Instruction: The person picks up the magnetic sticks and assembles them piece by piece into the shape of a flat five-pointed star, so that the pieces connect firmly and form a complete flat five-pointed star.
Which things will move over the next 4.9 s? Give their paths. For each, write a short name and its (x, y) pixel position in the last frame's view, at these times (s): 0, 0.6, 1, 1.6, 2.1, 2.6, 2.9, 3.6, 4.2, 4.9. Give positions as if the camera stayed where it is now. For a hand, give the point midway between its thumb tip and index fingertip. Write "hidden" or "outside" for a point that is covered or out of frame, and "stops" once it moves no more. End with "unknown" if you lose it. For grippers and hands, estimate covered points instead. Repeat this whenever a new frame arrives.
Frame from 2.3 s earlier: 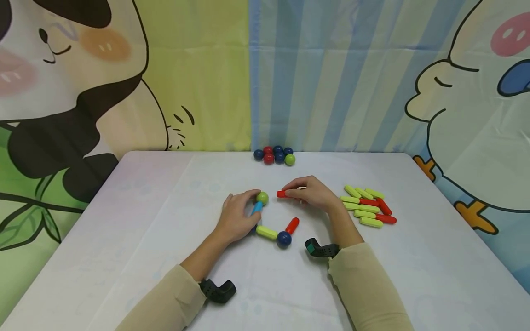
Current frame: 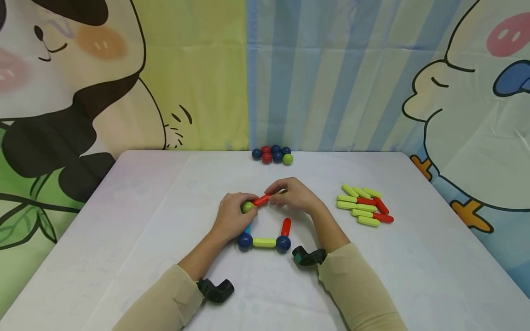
green magnetic ball: (287, 159) (287, 159) (287, 159) (291, 163) (290, 164) (286, 174) (278, 184) (272, 190) stops
right hand: (266, 197) (290, 168) (288, 163) (290, 162) (290, 165) (285, 173) (277, 182) (271, 189) (287, 178) (342, 179)

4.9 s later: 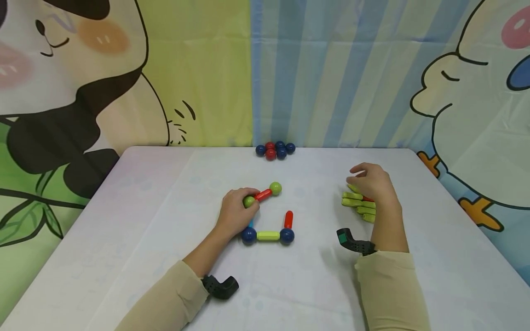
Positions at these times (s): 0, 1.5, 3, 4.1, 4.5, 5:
magnetic stick and ball assembly: (268, 222) (268, 221) (269, 219) (277, 217) stops
red magnetic stick: (263, 195) (263, 195) (263, 195) (259, 203) stops
green magnetic ball: (276, 188) (275, 188) (275, 188) (265, 194) stops
lime green magnetic stick: (354, 188) (325, 176) (289, 192) (280, 193) stops
right hand: (348, 176) (322, 177) (289, 205) (293, 201) (288, 178) (280, 153)

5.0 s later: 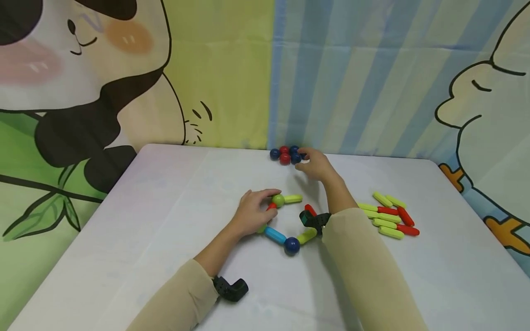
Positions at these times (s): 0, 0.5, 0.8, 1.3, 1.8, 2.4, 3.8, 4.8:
dark blue magnetic ball: (296, 158) (296, 159) (296, 162) (300, 161) (308, 176) (307, 189) (306, 197) (308, 197)
right hand: (295, 158) (295, 159) (297, 161) (302, 161) (309, 177) (308, 189) (305, 203) (306, 202)

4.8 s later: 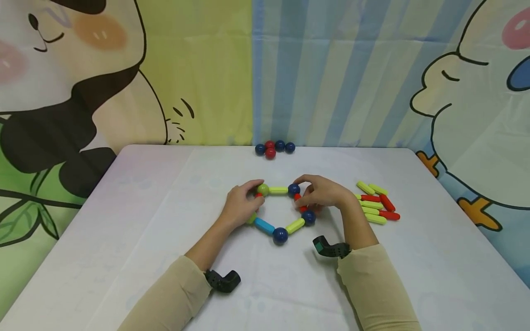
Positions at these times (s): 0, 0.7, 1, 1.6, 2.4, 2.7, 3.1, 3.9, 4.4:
lime green magnetic stick: (353, 202) (353, 202) (350, 200) (347, 195) (334, 185) (316, 189) (310, 191) stops
lime green magnetic stick: (358, 197) (358, 197) (358, 197) (358, 197) (358, 197) (358, 197) (358, 197) (351, 194) (348, 193)
right hand: (292, 195) (341, 191) (349, 202) (342, 199) (328, 186) (309, 191) (305, 193) (314, 185) (346, 191)

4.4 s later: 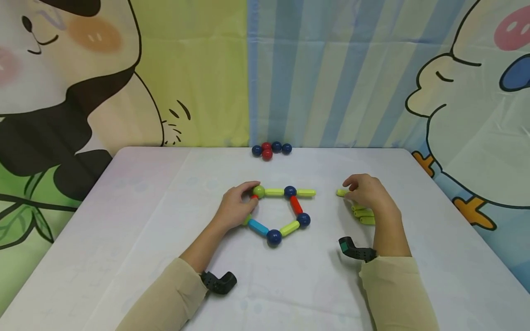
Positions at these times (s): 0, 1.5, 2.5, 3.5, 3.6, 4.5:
lime green magnetic stick: (344, 193) (327, 197) (316, 207) stops
right hand: (343, 192) (323, 200) (314, 209) (317, 201) (317, 198) (290, 152)

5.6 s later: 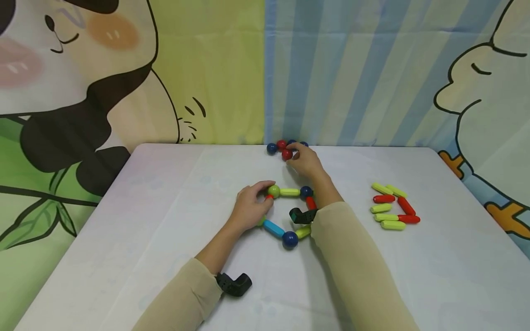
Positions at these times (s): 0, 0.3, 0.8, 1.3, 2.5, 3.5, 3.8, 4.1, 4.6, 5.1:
red magnetic stick: (268, 200) (269, 201) (269, 200) (269, 200) (269, 200) (268, 201) (268, 201) (269, 214) (273, 221) (280, 226)
green magnetic ball: (274, 191) (274, 191) (274, 191) (274, 191) (274, 191) (274, 191) (274, 191) (272, 198) (269, 203) (270, 208)
dark blue magnetic ball: (306, 192) (306, 192) (306, 192) (306, 192) (306, 192) (306, 192) (306, 192) (302, 190) (297, 189) (293, 190)
lime green magnetic stick: (322, 194) (322, 194) (322, 194) (322, 194) (322, 194) (323, 197) (323, 196) (318, 190) (312, 185) (305, 182)
lime green magnetic stick: (331, 211) (331, 211) (331, 211) (331, 211) (331, 211) (331, 210) (330, 211) (329, 201) (325, 193) (320, 187)
red magnetic ball: (287, 154) (288, 157) (293, 149) (313, 150) (341, 193) (340, 200) (339, 198) (334, 188) (325, 180) (315, 175)
left hand: (271, 191) (271, 191) (271, 191) (271, 191) (271, 191) (271, 191) (271, 191) (271, 194) (274, 200) (276, 201)
right hand: (286, 155) (286, 156) (292, 149) (311, 149) (338, 191) (335, 200) (333, 199) (333, 189) (321, 195) (322, 195)

